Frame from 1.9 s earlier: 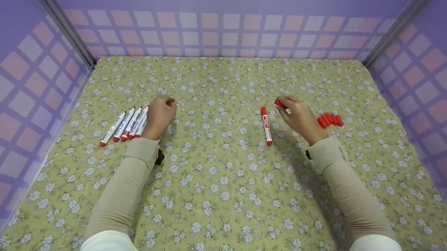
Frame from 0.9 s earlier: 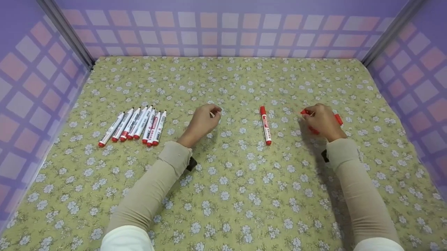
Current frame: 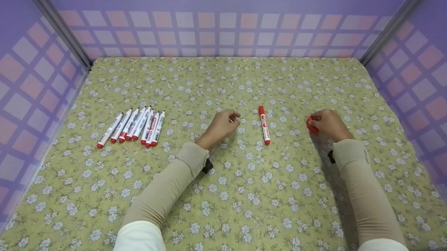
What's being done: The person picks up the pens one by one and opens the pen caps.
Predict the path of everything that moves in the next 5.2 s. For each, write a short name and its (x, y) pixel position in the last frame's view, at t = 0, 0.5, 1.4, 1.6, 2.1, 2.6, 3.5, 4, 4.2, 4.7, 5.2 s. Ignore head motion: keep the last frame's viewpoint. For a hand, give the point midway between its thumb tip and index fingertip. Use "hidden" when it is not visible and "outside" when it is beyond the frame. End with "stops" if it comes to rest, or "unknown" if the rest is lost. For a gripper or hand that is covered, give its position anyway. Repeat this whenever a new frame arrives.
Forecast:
white marker with red end: (265, 128) (265, 128) (265, 128) (265, 128) (264, 128) (262, 127) (257, 125) (249, 123) (247, 122) (243, 122) (241, 125)
red marker cap: (261, 110) (261, 110) (261, 110) (261, 110) (260, 109) (260, 109) (260, 108) (262, 107) (264, 110) (262, 117) (255, 124)
left hand: (238, 116) (249, 117) (262, 120) (263, 120) (261, 121) (259, 120) (256, 118) (254, 112) (254, 113) (253, 118) (247, 124)
right hand: (305, 119) (308, 116) (307, 114) (305, 113) (303, 113) (299, 112) (295, 112) (287, 110) (280, 110) (267, 113) (252, 121)

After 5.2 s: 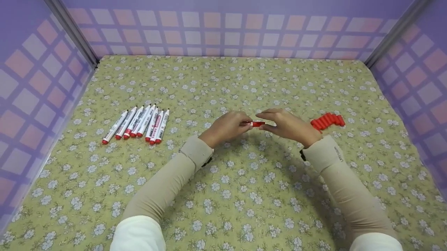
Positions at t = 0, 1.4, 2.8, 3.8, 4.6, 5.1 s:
white marker with red end: (245, 124) (242, 129) (240, 128) (216, 116) (183, 121) (171, 125)
left hand: (251, 124) (243, 129) (242, 128) (218, 114) (187, 110) (170, 114)
right hand: (256, 120) (244, 128) (243, 127) (253, 122) stops

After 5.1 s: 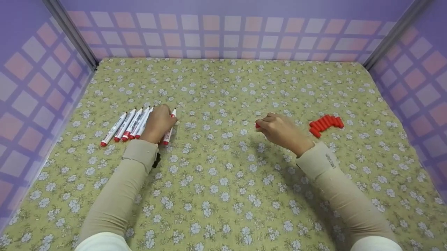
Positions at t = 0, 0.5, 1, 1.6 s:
white marker with red end: (170, 127) (166, 130) (165, 131) (165, 135)
left hand: (168, 116) (165, 120) (163, 119) (173, 108)

